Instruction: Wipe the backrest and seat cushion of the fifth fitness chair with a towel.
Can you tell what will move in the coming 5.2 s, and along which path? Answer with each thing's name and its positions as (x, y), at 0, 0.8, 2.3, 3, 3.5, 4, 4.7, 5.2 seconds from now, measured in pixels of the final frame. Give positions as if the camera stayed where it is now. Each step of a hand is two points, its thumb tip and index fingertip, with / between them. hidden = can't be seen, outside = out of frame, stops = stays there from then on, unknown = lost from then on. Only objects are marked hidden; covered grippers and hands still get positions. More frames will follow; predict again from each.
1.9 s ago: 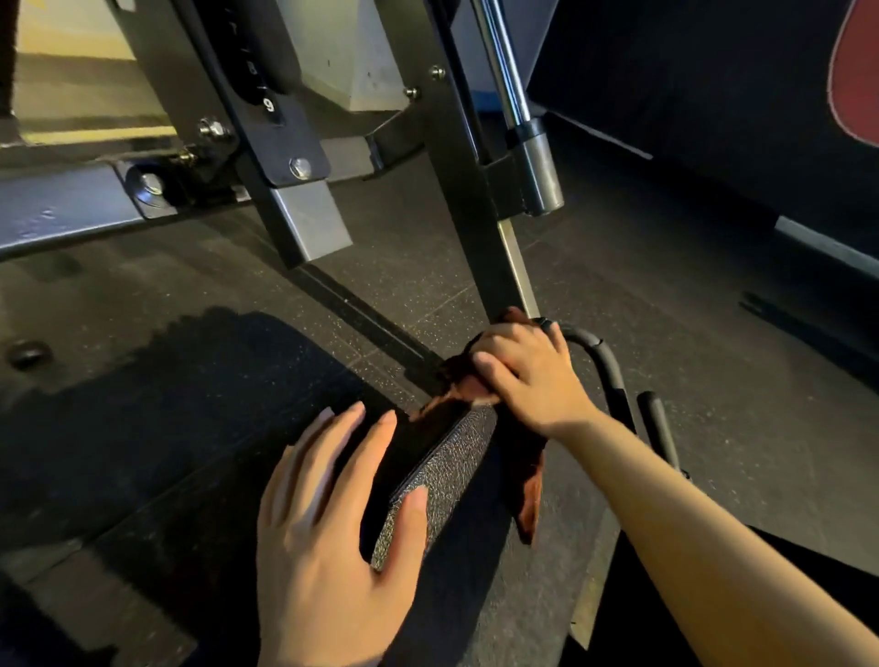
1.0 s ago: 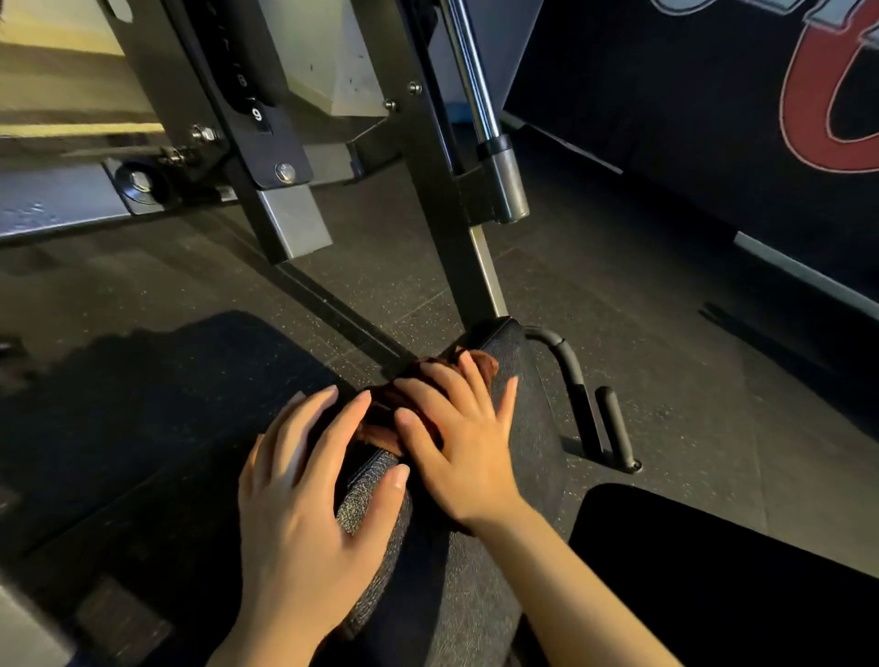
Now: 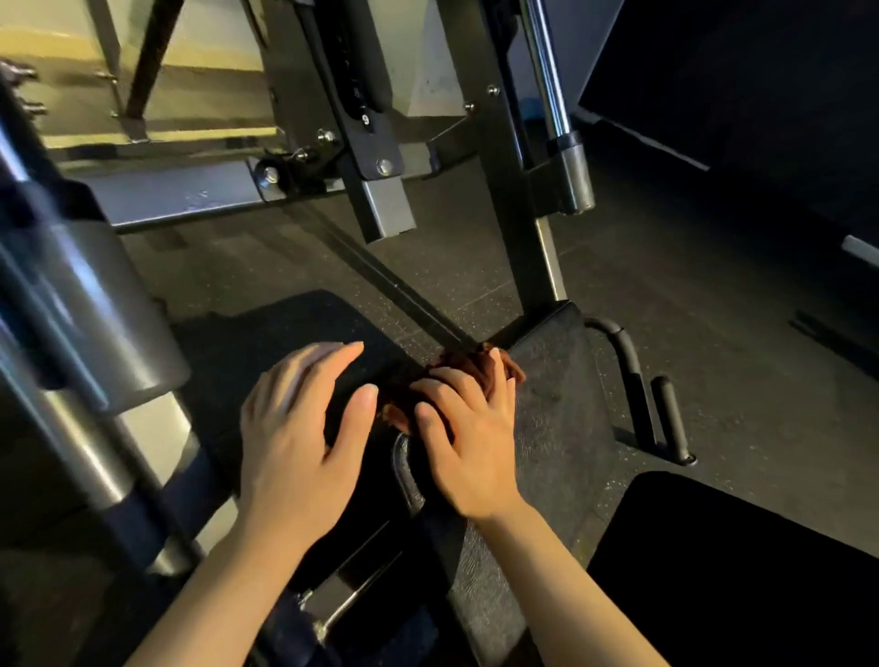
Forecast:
brown towel: (453, 381) (421, 425) (596, 433) (582, 364) (561, 477) (602, 422) (543, 494) (605, 411)
left hand: (364, 381)/(360, 347) (347, 445)/(345, 418) (471, 427)/(460, 390) (481, 459)/(485, 438) (489, 458)/(492, 438) (483, 454)/(484, 438) (488, 457)/(493, 437) (485, 455)/(485, 448)
right hand: (425, 395)/(411, 386) (369, 478)/(360, 444) (579, 431)/(589, 421) (571, 363)/(582, 342) (542, 480)/(569, 461) (605, 415)/(615, 414) (526, 516)/(542, 470) (595, 411)/(608, 401)

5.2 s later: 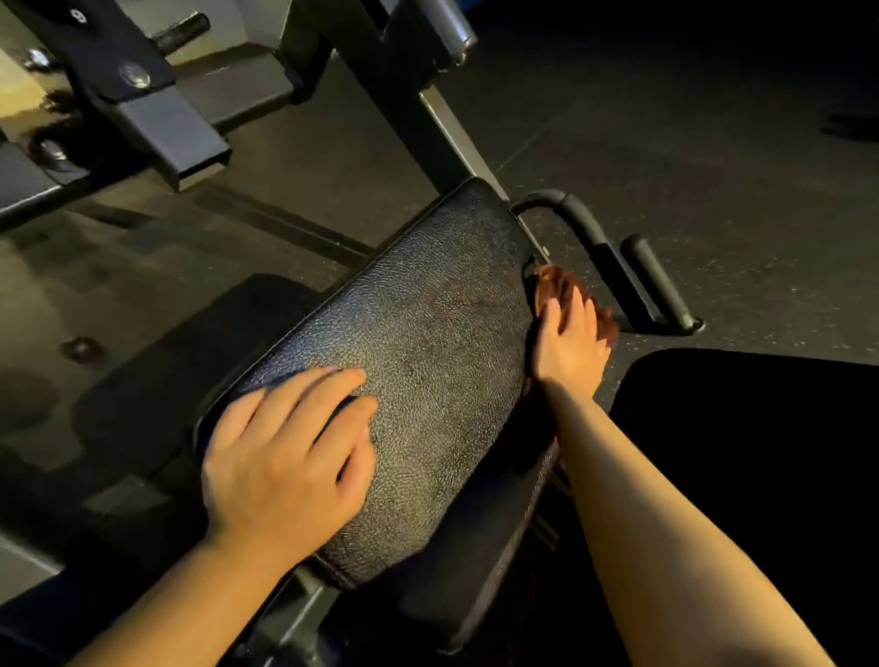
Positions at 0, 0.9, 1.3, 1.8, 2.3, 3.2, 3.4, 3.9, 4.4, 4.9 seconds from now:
brown towel: (566, 300) (547, 380) (565, 328) (504, 383) (509, 384) (529, 371) (469, 470) (519, 366) (430, 481) (294, 441)
left hand: (352, 404)/(363, 393) (357, 403)/(364, 394) (357, 406)/(367, 403) (356, 406)/(364, 398) (354, 403)/(362, 397) (358, 404)/(367, 396) (360, 403)/(367, 397) (363, 413)/(367, 408) (338, 424)/(356, 409) (182, 642)/(210, 579)
right hand: (550, 303)/(570, 287) (521, 389)/(545, 354) (537, 332)/(555, 303) (461, 402)/(502, 342) (467, 383)/(500, 328) (498, 368)/(524, 349) (417, 493)/(454, 449) (490, 356)/(521, 331) (370, 521)/(411, 441) (228, 498)/(229, 381)

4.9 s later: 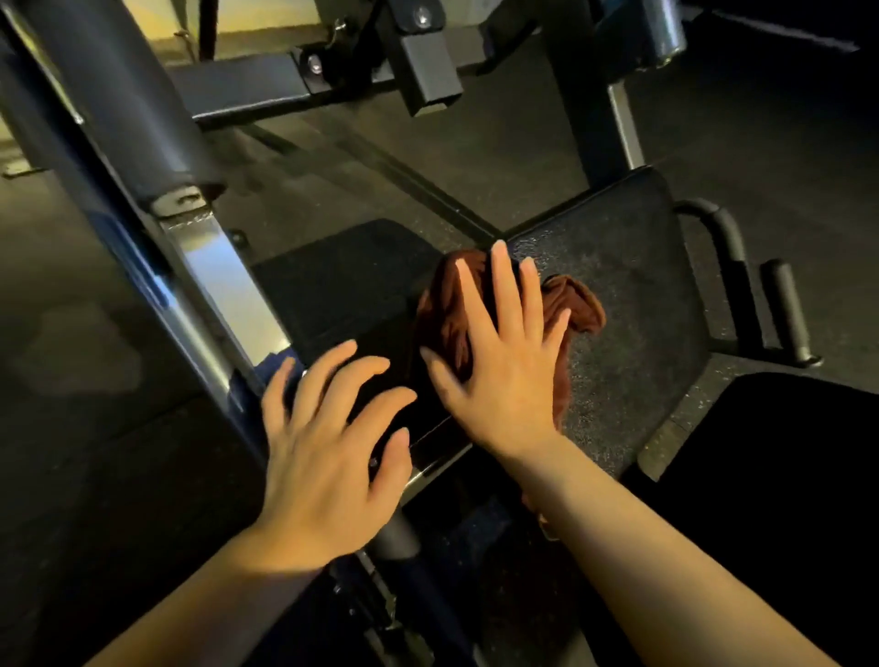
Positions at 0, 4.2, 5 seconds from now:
brown towel: (494, 323) (549, 304) (479, 304)
left hand: (397, 433)/(403, 406) (436, 496)/(459, 453) (422, 522)/(436, 460)
right hand: (429, 352)/(463, 262) (515, 267)/(545, 218) (415, 325)/(450, 244)

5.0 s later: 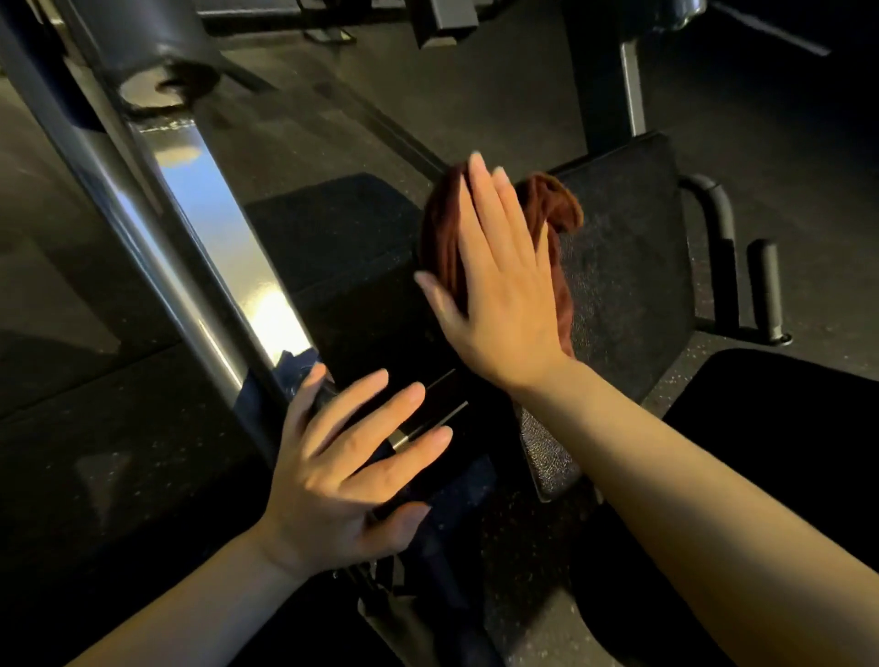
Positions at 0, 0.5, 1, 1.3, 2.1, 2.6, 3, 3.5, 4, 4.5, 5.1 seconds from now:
brown towel: (494, 254) (546, 367) (533, 286) (600, 265) (573, 430) (543, 285) (621, 231) (662, 230) (565, 263) (656, 232) (600, 380)
left hand: (430, 478)/(445, 415) (435, 463)/(444, 405) (438, 471)/(435, 416) (430, 472)/(447, 415) (423, 472)/(440, 404) (470, 393)/(503, 305) (555, 221)/(557, 165) (560, 221)/(566, 175) (558, 199)/(561, 130) (553, 248)/(557, 195) (535, 242)/(537, 188)
right hand: (423, 272)/(467, 185) (480, 421)/(518, 333) (491, 275)/(537, 208) (601, 222)/(622, 222) (508, 473)/(544, 403) (511, 275)/(535, 217) (615, 198)/(632, 165) (662, 198)/(679, 186) (494, 279)/(501, 216) (649, 192)/(668, 171) (587, 341)/(625, 328)

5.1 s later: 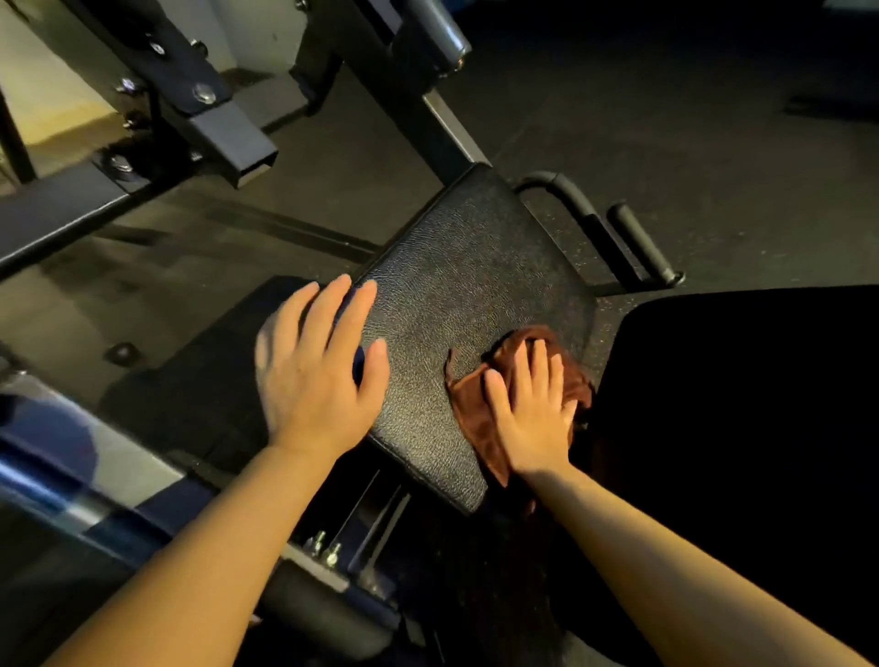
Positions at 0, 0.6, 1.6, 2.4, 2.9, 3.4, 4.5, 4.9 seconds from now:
brown towel: (515, 399) (385, 351) (800, 367) (648, 447) outside outside outside outside
left hand: (374, 330)/(360, 281) (330, 517)/(327, 430) (573, 398)/(584, 348) (522, 459)/(534, 394) (607, 494)/(629, 441) (834, 654)/(785, 545) (776, 623)/(736, 539) (769, 628)/(733, 540)
right hand: (486, 372)/(521, 341) (319, 391)/(321, 315) (704, 412)/(719, 293) (610, 507)/(593, 459) outside outside outside outside

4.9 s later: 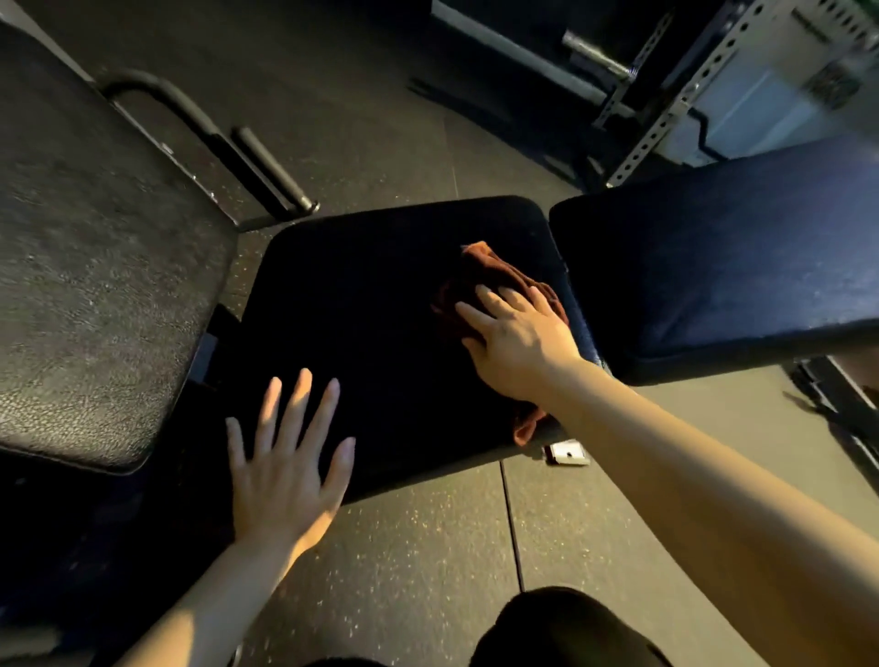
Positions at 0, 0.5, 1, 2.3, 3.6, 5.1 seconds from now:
brown towel: (497, 303) (706, 252) (646, 248) (833, 168) outside outside
left hand: (352, 433)/(340, 390) (645, 341)/(596, 290) (639, 366)/(593, 300) (717, 318)/(670, 290) outside/(787, 252) outside/(842, 157)
right hand: (463, 334)/(454, 296) (694, 269)/(682, 229) (621, 273)/(609, 241) (770, 181)/(772, 164) outside outside

